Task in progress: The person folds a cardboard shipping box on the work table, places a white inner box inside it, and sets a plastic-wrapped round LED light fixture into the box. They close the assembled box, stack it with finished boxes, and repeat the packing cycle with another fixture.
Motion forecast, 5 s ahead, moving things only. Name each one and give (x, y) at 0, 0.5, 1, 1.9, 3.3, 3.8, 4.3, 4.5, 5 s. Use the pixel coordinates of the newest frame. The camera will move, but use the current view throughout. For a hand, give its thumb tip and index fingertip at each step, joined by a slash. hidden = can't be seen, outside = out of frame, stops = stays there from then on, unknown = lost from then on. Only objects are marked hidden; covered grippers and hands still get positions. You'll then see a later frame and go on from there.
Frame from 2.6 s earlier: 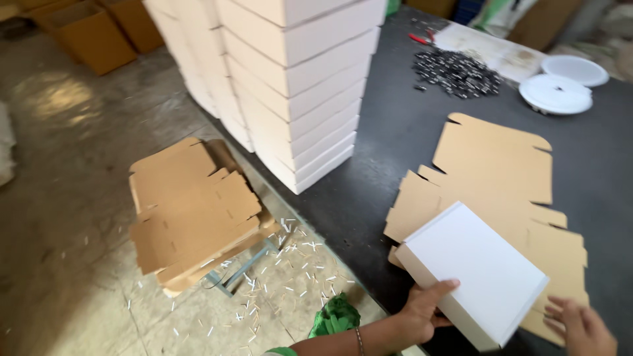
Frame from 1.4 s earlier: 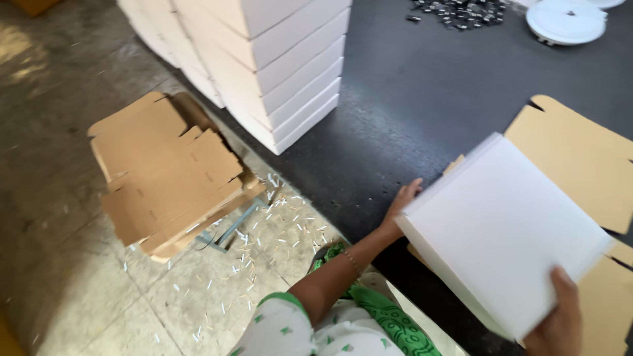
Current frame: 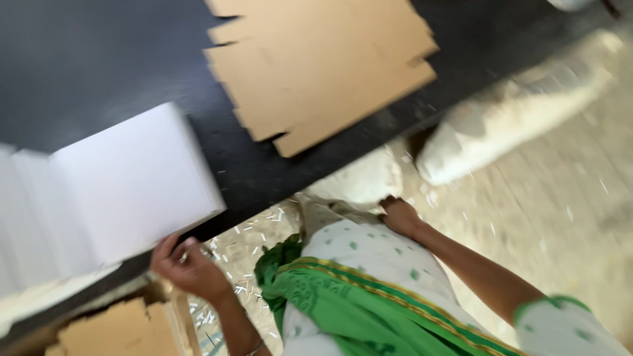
white sack with printed logo: (356, 180) (348, 180) (448, 155) (457, 147) (468, 165) (459, 172) (469, 172) (476, 164) (495, 126)
left hand: (191, 242)/(175, 239) (204, 243)/(191, 236) (319, 218)/(320, 210) (387, 200)/(388, 193) (366, 170)/(370, 162) (367, 162)/(371, 155) (369, 166)/(374, 161) (368, 150)/(373, 146) (250, 129)/(214, 128)
right hand: (378, 218)/(379, 207) (376, 195)/(380, 192) (519, 171)/(522, 163) (453, 163)/(451, 161) (412, 176)/(430, 158) (435, 204)/(425, 201) (448, 209)/(461, 183) (442, 190)/(449, 175) (436, 55)/(433, 43)

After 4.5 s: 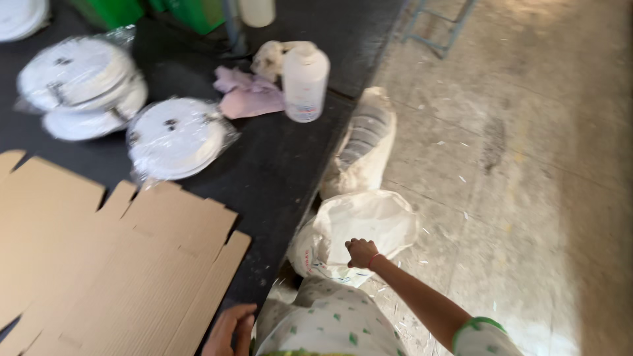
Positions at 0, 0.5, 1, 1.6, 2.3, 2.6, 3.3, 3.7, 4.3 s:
foldable brown and white cardboard box blank: (104, 262) (104, 262) (116, 288) (110, 284) (128, 271) (122, 277) (122, 283) (111, 304) (116, 300)
white sack with printed logo: (354, 233) outside stops
left hand: (247, 317)/(250, 309) outside outside (203, 300)/(152, 314) (83, 313)/(58, 318) (112, 303)/(83, 299) outside/(42, 316) outside outside
right hand: (347, 269)/(346, 249) (244, 211)/(239, 196) (235, 207)/(225, 200) (190, 308)/(176, 270) (136, 224)/(130, 208) (143, 249)/(132, 225) (120, 192)/(133, 214) (263, 252)/(261, 258) outside

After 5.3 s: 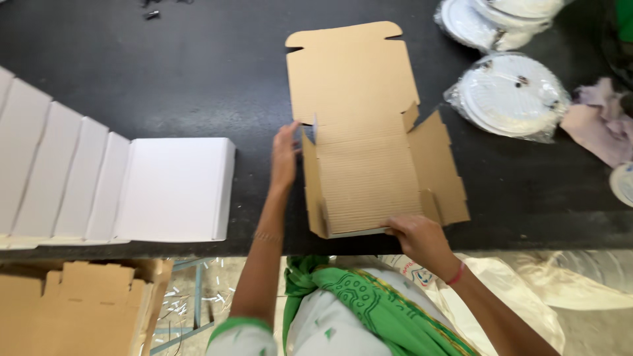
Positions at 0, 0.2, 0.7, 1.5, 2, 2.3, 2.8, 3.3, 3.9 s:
foldable brown and white cardboard box blank: (366, 153) (367, 151) (364, 144) (357, 127) (360, 131) (364, 130) (378, 130) (370, 133) (364, 126)
left hand: (282, 128)/(298, 118) (297, 115)/(317, 118) (304, 144)/(298, 136) (321, 150)/(299, 145) (388, 214)/(378, 192) (378, 189)/(367, 186) (340, 175)/(335, 152) (374, 226)/(352, 196) (347, 185)/(342, 165)
right hand: (391, 231)/(384, 225) (391, 231)/(385, 225) (388, 233)/(367, 220) (349, 208)/(349, 190) (388, 192)/(395, 182) (388, 192)/(395, 183) (435, 178)/(420, 154) (416, 183)/(401, 161) (394, 158)/(376, 144)

